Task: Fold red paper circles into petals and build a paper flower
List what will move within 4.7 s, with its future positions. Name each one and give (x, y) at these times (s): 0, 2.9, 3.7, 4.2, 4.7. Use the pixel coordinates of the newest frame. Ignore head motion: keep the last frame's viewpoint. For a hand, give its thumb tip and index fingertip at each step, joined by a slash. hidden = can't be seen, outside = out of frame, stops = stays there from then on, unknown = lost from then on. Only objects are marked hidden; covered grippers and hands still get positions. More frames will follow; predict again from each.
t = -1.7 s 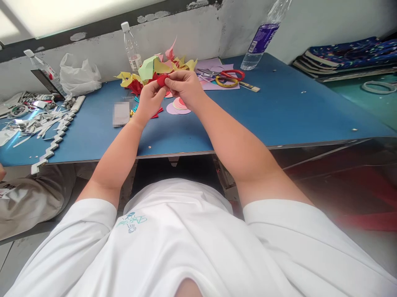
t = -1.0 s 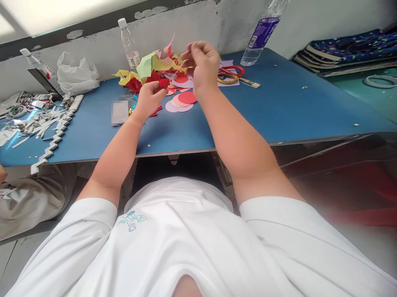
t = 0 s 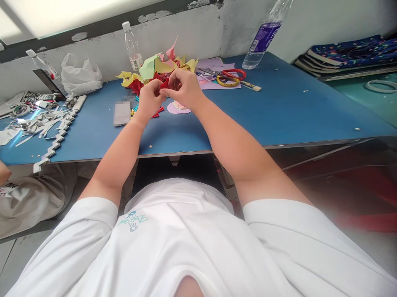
right hand: (152, 93)/(171, 85) (161, 88)/(175, 91) stops

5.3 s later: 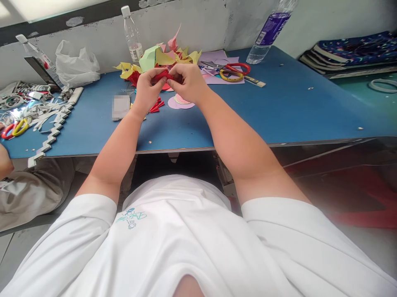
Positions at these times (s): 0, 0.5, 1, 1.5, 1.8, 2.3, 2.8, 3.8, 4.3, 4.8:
left hand: (176, 69)/(168, 76) (174, 65)/(166, 81) (167, 78)/(163, 83) (169, 83)/(161, 82) (172, 81)/(161, 81) (167, 81)/(160, 81) (169, 82)/(158, 82) (171, 88)/(164, 78) (171, 84)/(160, 78) (173, 77)/(159, 77)
right hand: (163, 87)/(172, 86) (163, 83)/(173, 85) (157, 80)/(173, 83) (159, 76)/(175, 82) (165, 75)/(177, 82) (164, 71)/(173, 68) (167, 74)/(174, 68) (165, 79)/(173, 71) (169, 77)/(176, 57) (162, 81)/(171, 77)

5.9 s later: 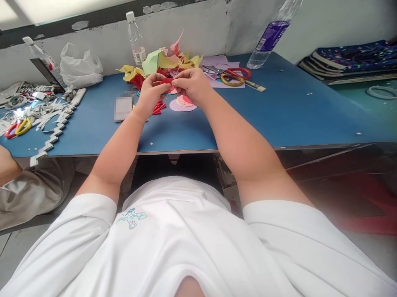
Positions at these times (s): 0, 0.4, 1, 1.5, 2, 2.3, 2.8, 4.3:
left hand: (175, 84)/(163, 83) (173, 85)/(163, 82) (178, 84)/(163, 82) (176, 85)/(165, 85) (173, 89)/(165, 88) (173, 88)/(168, 88) (173, 91)/(167, 89) (173, 89)/(164, 94)

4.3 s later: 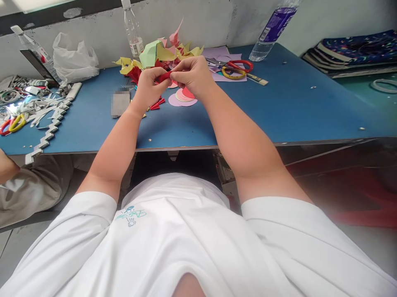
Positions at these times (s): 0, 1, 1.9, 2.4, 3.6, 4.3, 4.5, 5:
folded red paper piece: (164, 77) (164, 77) (164, 69) stops
thin pale stick: (172, 71) (173, 68) (175, 62) stops
left hand: (171, 83)/(162, 88) (172, 81)/(162, 88) (176, 72)/(164, 68) (175, 71)/(160, 65) (175, 79)/(162, 69) (170, 77)/(165, 74) (173, 79)/(167, 75) (172, 77)/(163, 78)

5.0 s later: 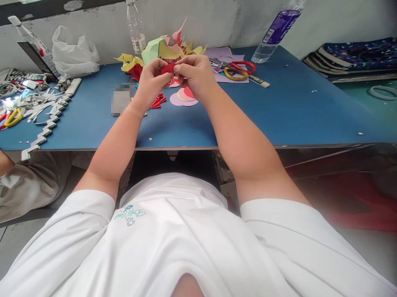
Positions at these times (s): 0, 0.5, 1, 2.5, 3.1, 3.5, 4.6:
left hand: (175, 75)/(166, 75) (174, 73)/(167, 77) (175, 71)/(168, 76) (169, 78)/(167, 69) (174, 76)/(170, 70) (175, 77)/(171, 69) (170, 77)/(175, 65)
right hand: (171, 70)/(176, 71) (166, 69)/(176, 72) (164, 69)/(176, 71) (162, 70)/(172, 71) (164, 69)/(175, 72) (163, 69)/(174, 72) (169, 73)/(174, 71)

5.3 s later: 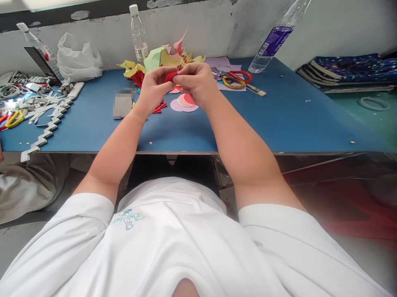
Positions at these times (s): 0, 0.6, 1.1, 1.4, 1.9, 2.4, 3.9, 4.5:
left hand: (175, 85)/(178, 72) (179, 81)/(175, 70) (179, 76)/(167, 75) (179, 80)/(166, 83) (177, 76)/(166, 80) (181, 77)/(167, 81) (179, 82)/(169, 84) (176, 84)/(169, 85)
right hand: (168, 80)/(180, 80) (168, 77)/(176, 77) (167, 71)/(179, 75) (166, 69)/(180, 75) (167, 72)/(176, 72) (166, 72)/(179, 76) (167, 77)/(180, 80) (168, 75)/(177, 78)

